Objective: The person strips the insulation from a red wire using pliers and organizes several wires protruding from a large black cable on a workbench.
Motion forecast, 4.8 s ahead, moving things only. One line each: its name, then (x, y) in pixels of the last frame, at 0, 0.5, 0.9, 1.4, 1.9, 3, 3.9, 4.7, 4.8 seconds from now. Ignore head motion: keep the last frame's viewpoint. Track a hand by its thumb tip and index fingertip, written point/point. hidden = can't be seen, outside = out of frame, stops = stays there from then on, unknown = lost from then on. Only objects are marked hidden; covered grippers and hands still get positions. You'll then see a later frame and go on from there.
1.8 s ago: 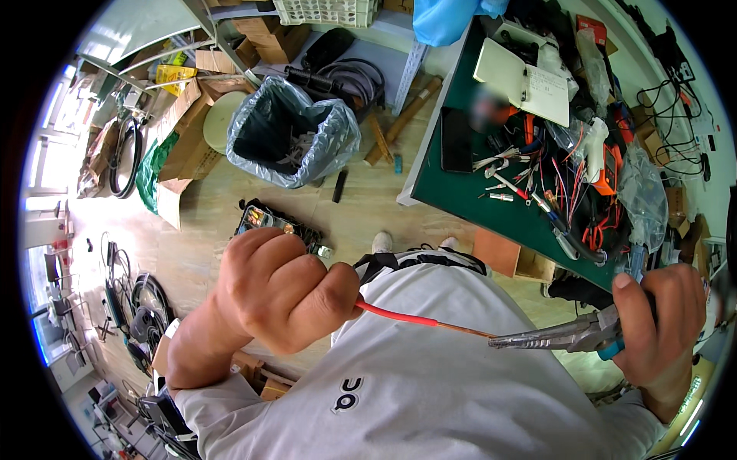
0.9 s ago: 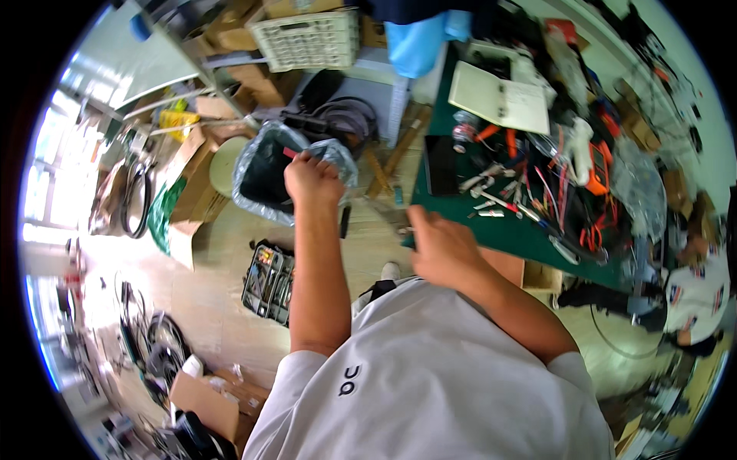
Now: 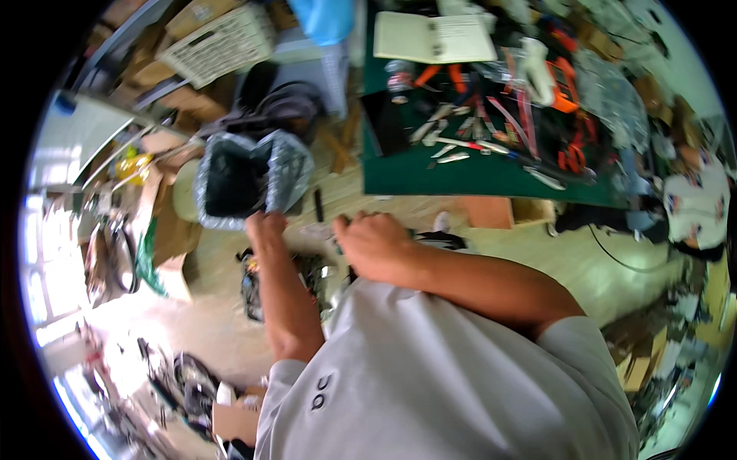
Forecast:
red wire with stripped copper end: (292, 220) (289, 223) (258, 201) (302, 232) (287, 234) (318, 217) (274, 252) (283, 245) (283, 245)
green-handled long-nose pliers: (328, 235) (338, 236) (345, 219) (350, 243) (347, 247) (350, 230) (331, 257) stops
left hand: (257, 202)/(259, 201) (256, 215)/(257, 213) (269, 195)/(272, 190) (274, 221)/(273, 223) (255, 225)/(255, 224) (272, 201)/(281, 197) (250, 246)/(251, 251) (257, 241)/(255, 240) (257, 242)/(255, 241)
right hand: (359, 247)/(351, 225) (375, 249)/(361, 227) (377, 236)/(367, 216) (377, 250)/(367, 231) (382, 256)/(367, 234) (372, 244)/(365, 220) (358, 263)/(345, 245) (370, 261)/(356, 244) (370, 260)/(355, 243)

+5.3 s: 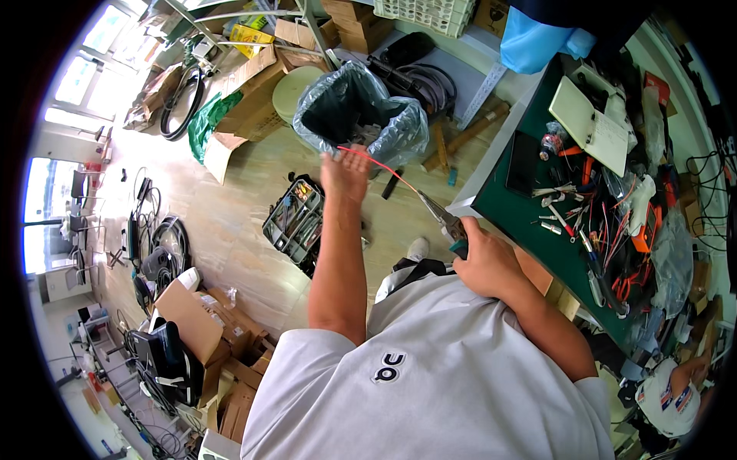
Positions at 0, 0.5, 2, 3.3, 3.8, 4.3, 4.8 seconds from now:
red wire with stripped copper end: (378, 162) (388, 149) (447, 157) (376, 138) (377, 206) (384, 198) (390, 191)
green-handled long-nose pliers: (454, 228) (475, 232) (523, 259) (464, 231) (426, 244) (441, 241) (448, 240)
left hand: (326, 153)/(348, 148) (380, 144)/(406, 156) (465, 177)/(473, 167) (376, 131)/(387, 137) (351, 161)/(361, 166) (351, 169)/(352, 168) (353, 158)/(355, 156)
right hand: (460, 260)/(465, 229) (480, 262)/(477, 223) (525, 280)/(537, 242) (474, 261)/(478, 222) (452, 255)/(453, 231) (465, 262)/(463, 240) (469, 266)/(468, 241)

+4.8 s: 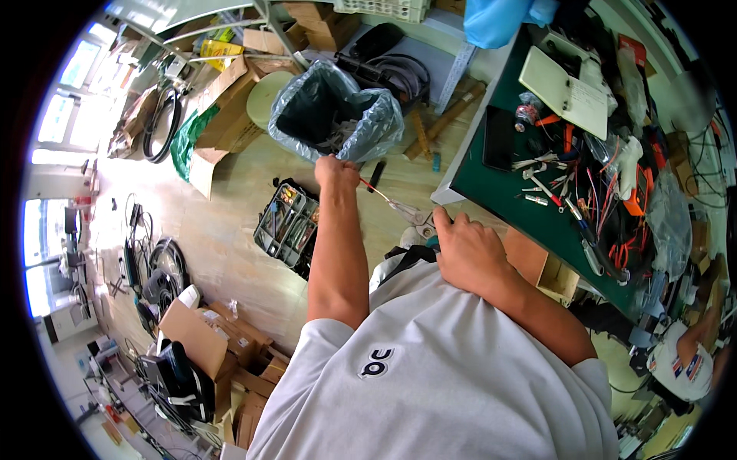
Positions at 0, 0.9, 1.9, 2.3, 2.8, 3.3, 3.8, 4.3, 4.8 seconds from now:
red wire with stripped copper end: (365, 183) (598, 200) (646, 293) (656, 307) (681, 300) (687, 315) (684, 314) (679, 305) (653, 305)
green-handled long-nose pliers: (426, 223) (581, 299) (640, 329) (653, 335) (672, 327) (673, 353) (666, 358) (661, 353) (644, 351)
left hand: (327, 156)/(329, 153) (525, 138)/(527, 159) (651, 285)/(657, 286) (653, 303)/(662, 299) (670, 289)/(672, 289) (679, 292)/(681, 294) (677, 292)/(678, 295) (670, 289)/(672, 290) (646, 295)/(652, 294)
right hand: (451, 247)/(447, 221) (569, 313)/(587, 295) (634, 340)/(651, 318) (655, 338)/(663, 322) (669, 337)/(678, 325) (666, 364)/(679, 351) (658, 373)/(670, 361) (654, 369)/(666, 355) (645, 361)/(655, 341)

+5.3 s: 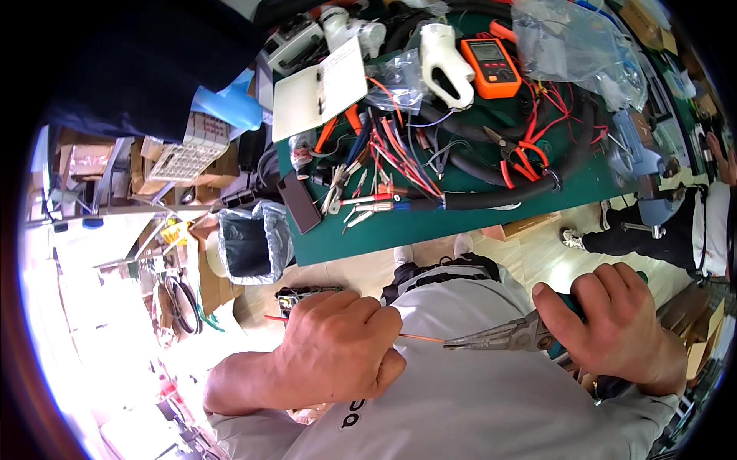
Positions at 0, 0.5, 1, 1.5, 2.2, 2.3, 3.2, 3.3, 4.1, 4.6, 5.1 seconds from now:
red wire with stripped copper end: (405, 336) (358, 342) (365, 226) (487, 182) (476, 174) (471, 176) (467, 173) (469, 172) (463, 177) (480, 178) (517, 213)
green-handled long-nose pliers: (534, 332) (487, 335) (541, 296) (549, 316) (537, 297) (535, 293) (528, 284) (529, 284) (520, 285) (524, 295) (526, 326)
orange-handled crimping tool: (342, 117) (342, 117) (342, 117) (342, 117) (340, 109) (341, 108) (344, 107) (344, 107) (358, 75) outside (581, 3)
open white notebook: (320, 92) (320, 92) (320, 92) (319, 88) (318, 75) stops
left hand: (380, 344)/(366, 341) (344, 351)/(329, 347) (244, 217)/(246, 185) (313, 121)/(320, 120) (330, 129)/(318, 123) (330, 127)/(320, 125) (331, 132)/(322, 126) (331, 132)/(322, 127) (341, 103)/(332, 94) (353, 24)/(341, 11) (522, 8)/outside
right hand: (568, 310)/(546, 292) (529, 310)/(496, 292) (568, 298)/(556, 257) (551, 342)/(569, 298) (539, 321)/(554, 276) (538, 318)/(552, 273) (529, 310)/(544, 265) (530, 310)/(544, 265) (520, 314)/(537, 271) (518, 322)/(540, 286) (514, 348)/(542, 323)

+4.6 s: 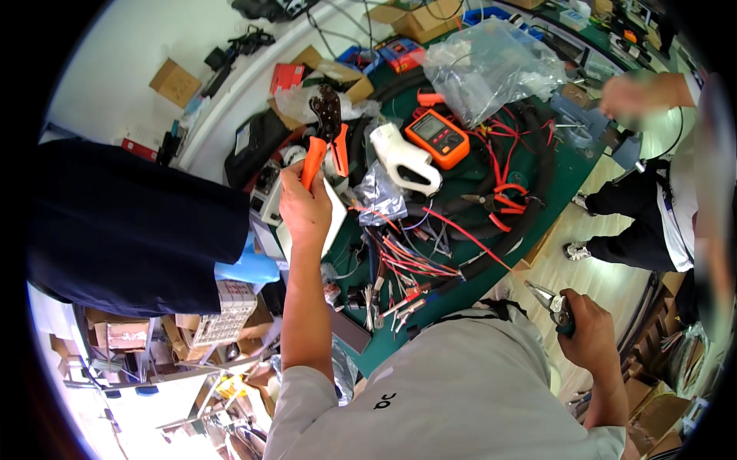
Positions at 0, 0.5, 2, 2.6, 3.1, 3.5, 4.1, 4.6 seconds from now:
red wire with stripped copper end: (478, 243) (519, 251) (407, 179) (376, 230) (428, 366) (516, 368) (577, 360) (551, 386)
green-handled long-nose pliers: (558, 308) (576, 328) (481, 260) (492, 295) (541, 372) (623, 362) (664, 353) (659, 364)
orange-handled crimping tool: (328, 136) (468, 58) (695, 105) stops
left hand: (319, 173)/(304, 166) (433, 99)/(413, 85) (362, 141)/(359, 130) (304, 231)/(299, 208) (400, 367)/(412, 361) (457, 371)/(476, 371) (508, 370)/(517, 373) (488, 377)/(486, 382)
right hand: (566, 330)/(567, 294) (577, 351)/(587, 318) (482, 294)/(480, 255) (499, 331)/(490, 284) (579, 360)/(560, 341) (656, 329)/(645, 324) (690, 321)/(688, 313) (682, 329)/(678, 320)

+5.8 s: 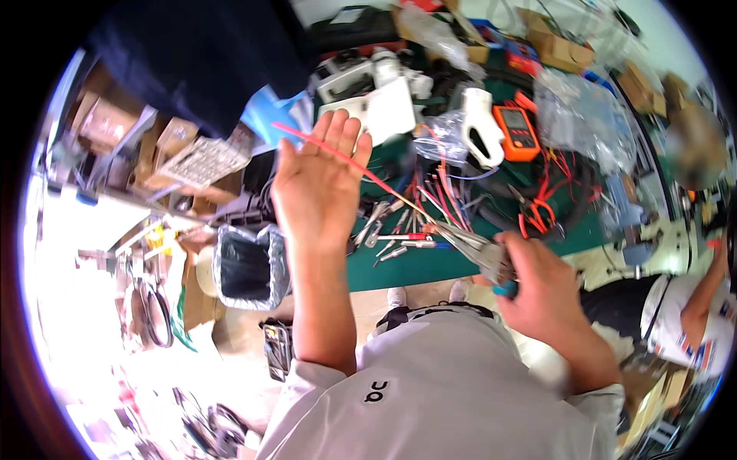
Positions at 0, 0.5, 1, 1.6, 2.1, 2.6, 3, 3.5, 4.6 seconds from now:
red wire with stripped copper end: (362, 169) (290, 231) (266, 243) (275, 234) (271, 231) (287, 275) (287, 276) (284, 272) (270, 253)
green-handled long-nose pliers: (495, 262) (366, 277) (343, 288) (331, 277) (319, 275) (322, 296) (317, 297) (316, 296) (325, 286)
left hand: (273, 143)/(321, 119) (257, 207)/(257, 202) (236, 224)/(246, 218) (279, 232)/(290, 226) (268, 227)/(276, 222) (266, 256)/(263, 248) (264, 258)/(261, 253) (263, 259)/(259, 255) (280, 256)/(290, 253)
right hand: (505, 287)/(506, 239) (382, 307)/(380, 272) (354, 313)/(352, 283) (332, 300)/(335, 281) (328, 299)/(337, 279) (344, 317)/(342, 296) (342, 316)/(337, 294) (341, 316)/(335, 294) (338, 305)/(342, 283)

